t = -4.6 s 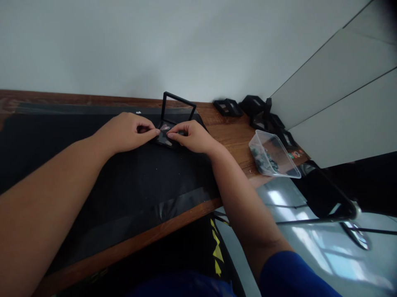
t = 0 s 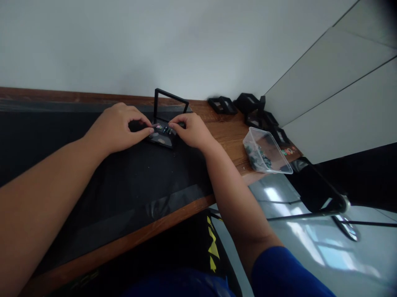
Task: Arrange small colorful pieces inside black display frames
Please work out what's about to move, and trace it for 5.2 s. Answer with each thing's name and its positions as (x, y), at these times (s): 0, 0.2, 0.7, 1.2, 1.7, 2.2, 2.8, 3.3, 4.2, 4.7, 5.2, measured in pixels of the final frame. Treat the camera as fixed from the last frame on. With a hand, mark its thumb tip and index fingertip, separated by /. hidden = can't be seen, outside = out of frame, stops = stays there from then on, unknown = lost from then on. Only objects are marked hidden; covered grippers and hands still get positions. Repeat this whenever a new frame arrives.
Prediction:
left hand: (155, 129)/(150, 128) (153, 126)/(151, 125) (158, 128)/(156, 129) (158, 129)/(160, 130) (159, 130)/(162, 128) (160, 129)/(161, 128) (161, 130)/(159, 131) (162, 136)/(156, 138) (166, 126)/(169, 114) (170, 129)/(183, 124) (170, 125)/(179, 125)
right hand: (170, 124)/(166, 128) (170, 125)/(165, 129) (166, 129)/(157, 131) (168, 127)/(161, 129) (171, 126)/(165, 128) (171, 127)/(164, 130) (173, 126)/(166, 128) (166, 125)/(159, 127) (157, 120)/(161, 126) (157, 134)/(165, 128) (161, 140)/(169, 130)

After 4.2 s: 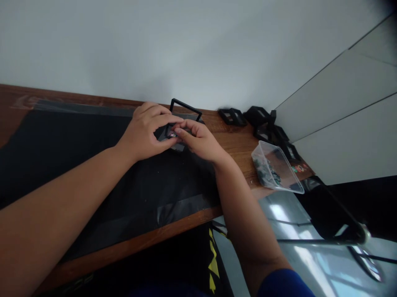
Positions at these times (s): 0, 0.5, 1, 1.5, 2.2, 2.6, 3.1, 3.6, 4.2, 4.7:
small pale shiny nail-shaped piece: (173, 134) hidden hidden hidden (175, 131) (179, 133) (179, 134) (180, 138) stops
left hand: (177, 133)/(182, 123) (182, 137)/(194, 133) (183, 134)/(190, 134) (179, 126)/(185, 128) (179, 130)/(175, 127) (179, 132)/(177, 132) (182, 137)/(180, 125) (182, 139)/(182, 129) (183, 141)/(183, 131) (183, 138)/(178, 137)
right hand: (170, 128)/(173, 133) (169, 142)/(177, 135) (175, 149)/(182, 138) (177, 133)/(174, 134) (171, 132)/(178, 133) (171, 130)/(181, 134) (177, 132)/(184, 139) (177, 135)/(185, 142) (179, 136)/(188, 141) (178, 133)/(186, 137)

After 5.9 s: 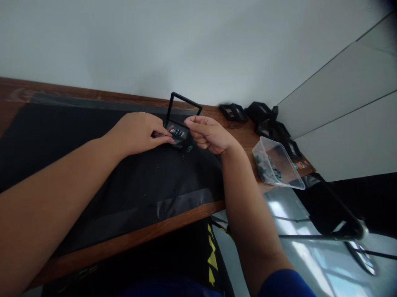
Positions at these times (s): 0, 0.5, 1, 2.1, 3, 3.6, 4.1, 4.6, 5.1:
small pale shiny nail-shaped piece: hidden hidden hidden (177, 126) (171, 133) (170, 135) (172, 127) hidden hidden
left hand: (172, 138)/(166, 140) (173, 140)/(170, 136) (174, 143)/(172, 144) (175, 122)/(176, 127) (168, 136)/(168, 129) (167, 135)/(166, 131) (171, 125)/(172, 114) (187, 134)/(186, 136) (186, 130)/(183, 136)
right hand: (178, 120)/(188, 125) (175, 124)/(186, 129) (175, 124)/(187, 131) (166, 126)/(176, 132) (172, 140)/(172, 139) (172, 144)/(169, 139) (167, 122)/(177, 130) (181, 95)/(176, 129) (181, 92)/(175, 126)

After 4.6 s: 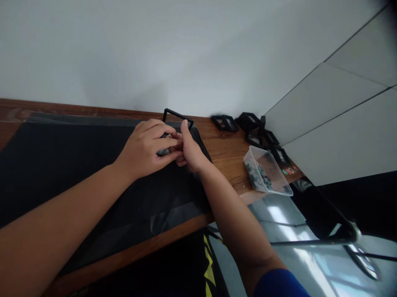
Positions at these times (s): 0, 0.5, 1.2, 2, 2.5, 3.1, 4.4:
small pale shiny nail-shaped piece: hidden hidden (168, 123) (169, 136) (170, 137) (167, 141) (177, 153)
left hand: (180, 148)/(179, 149) (178, 144)/(176, 149) (171, 121)/(165, 128) (172, 134)/(166, 138) (170, 132)/(165, 136) (170, 138)/(167, 141) (152, 115)/(154, 129)
right hand: (173, 112)/(169, 142) (172, 110)/(168, 140) (164, 136)/(164, 120) (154, 142)/(164, 130) (161, 143)/(167, 133) (161, 145)/(163, 136) (158, 172)/(160, 142)

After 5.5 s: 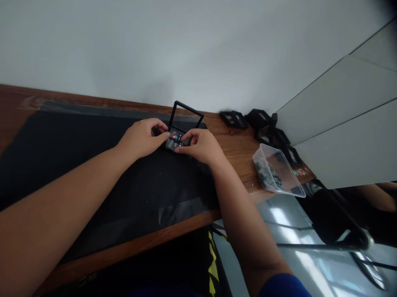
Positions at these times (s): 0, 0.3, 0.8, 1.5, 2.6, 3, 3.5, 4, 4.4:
left hand: (169, 135)/(167, 132) (170, 135)/(167, 133) (167, 135)/(165, 134) (168, 136)/(166, 134) (170, 137)/(167, 134) (171, 140)/(167, 135) stops
right hand: (175, 151)/(181, 143) (179, 151)/(182, 143) (179, 149)/(179, 147) (176, 149)/(181, 151) (179, 148)/(184, 151) (179, 146)/(183, 148) (176, 150)/(181, 152) (175, 147)/(181, 151) (192, 156)/(194, 150)

